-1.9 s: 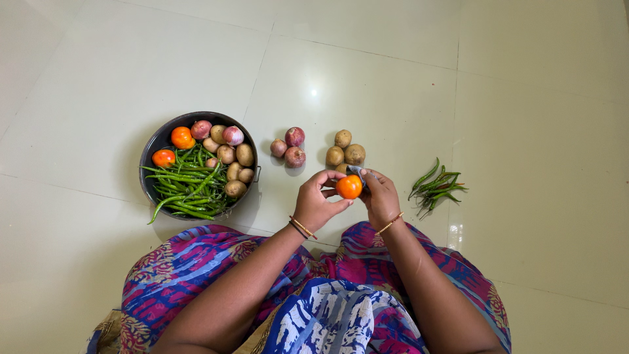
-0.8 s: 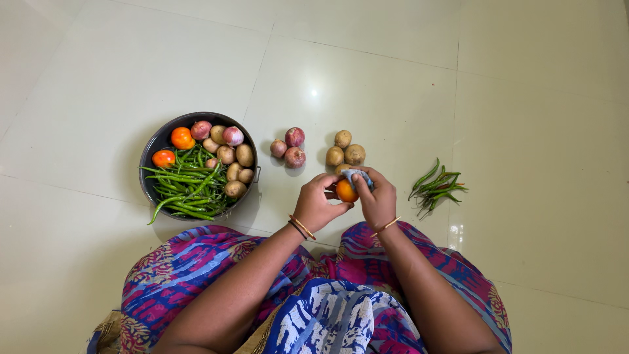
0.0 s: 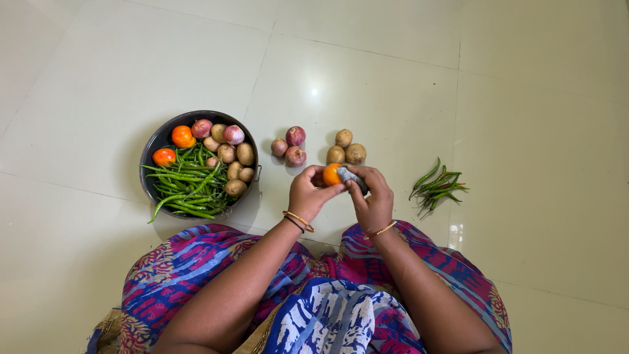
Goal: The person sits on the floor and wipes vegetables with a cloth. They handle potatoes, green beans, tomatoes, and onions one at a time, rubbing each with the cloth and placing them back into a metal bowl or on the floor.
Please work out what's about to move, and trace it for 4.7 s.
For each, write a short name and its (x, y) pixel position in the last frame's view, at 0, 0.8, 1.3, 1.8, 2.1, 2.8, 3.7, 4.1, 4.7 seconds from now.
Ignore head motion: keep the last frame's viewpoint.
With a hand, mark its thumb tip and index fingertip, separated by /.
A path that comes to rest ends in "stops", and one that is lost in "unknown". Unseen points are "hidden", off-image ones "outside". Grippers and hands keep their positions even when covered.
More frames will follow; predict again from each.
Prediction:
orange tomato: (333, 175) (342, 179) (335, 180) (350, 189) (330, 173) (345, 190) (332, 179) (343, 192) (339, 177)
left hand: (342, 185)/(333, 172) (347, 191)/(338, 174) (347, 192)/(333, 176) (353, 206)/(344, 180) (338, 184)/(325, 171) (351, 204)/(341, 182) (343, 189)/(326, 177) (350, 204)/(337, 183) (340, 189)/(334, 163)
right hand: (349, 180)/(352, 169) (361, 173)/(353, 177) (351, 180)/(352, 170) (362, 172)/(353, 174) (348, 180)/(347, 176) (355, 175)/(350, 169) (348, 184)/(352, 175) (351, 179)/(351, 172) (356, 178)/(353, 175)

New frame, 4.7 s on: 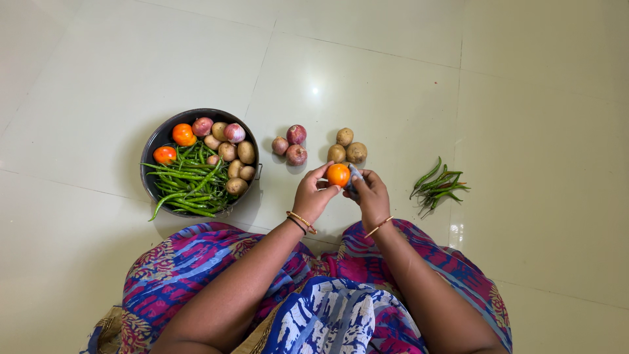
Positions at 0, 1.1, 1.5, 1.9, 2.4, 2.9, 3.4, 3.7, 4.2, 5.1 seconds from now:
orange tomato: (338, 175) (332, 175) (347, 184) (331, 172) (349, 187) (332, 174) (339, 177) (331, 172) stops
left hand: (340, 187)/(333, 161) (336, 179)/(332, 163) (345, 188)/(345, 172) (328, 170)/(327, 164) (344, 187)/(347, 177) (333, 174)/(329, 164) (338, 180)/(334, 167) (331, 174)/(326, 164) (330, 172)/(327, 165) (329, 171)/(331, 162)

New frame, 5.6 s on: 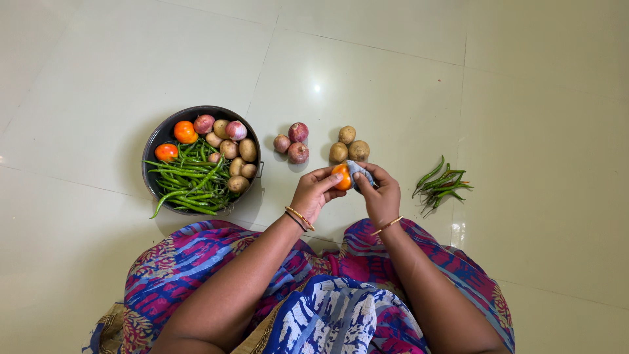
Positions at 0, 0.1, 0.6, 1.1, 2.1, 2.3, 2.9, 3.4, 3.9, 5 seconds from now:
orange tomato: (342, 176) (342, 176) (335, 170) (342, 175) (338, 164) (370, 170) (402, 165) stops
small blue-grey cloth: (359, 174) (361, 174) (351, 178) (359, 174) (321, 210) (321, 207) (319, 197) (317, 197) (329, 197) (329, 195)
left hand: (337, 173)/(343, 170) (336, 173)/(343, 169) (329, 168)/(335, 163) (335, 173)/(342, 168) (344, 173)/(331, 156) (375, 176)/(367, 158) (392, 170)/(399, 159) (400, 168)/(403, 161) (249, 146)/(249, 134) (237, 137)/(226, 128)
right hand: (357, 173)/(357, 165) (358, 172)/(357, 165) (349, 179)/(352, 169) (358, 173)/(355, 167) (314, 214)/(315, 201) (311, 221)/(308, 206) (319, 199)/(318, 194) (319, 200)/(319, 194) (329, 197)/(330, 190) (329, 195)/(331, 188)

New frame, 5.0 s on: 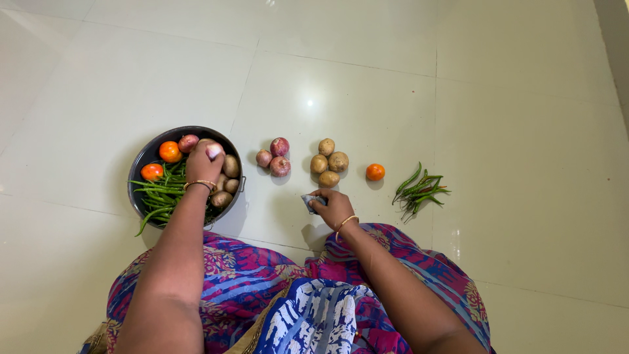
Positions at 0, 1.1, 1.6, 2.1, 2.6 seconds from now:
small blue-grey cloth: (312, 203) (331, 183) (339, 179) (346, 179) (341, 184)
pink and white onion: (214, 151) (316, 180) (322, 181) (326, 181) (321, 175)
left hand: (223, 151)/(213, 143) (323, 191)/(325, 167) (328, 192)/(327, 168) (329, 191)/(328, 169) (323, 179)/(318, 166)
right hand: (311, 202)/(313, 196) (330, 184)/(332, 173) (340, 181)/(340, 171) (345, 179)/(344, 170) (341, 183)/(342, 177)

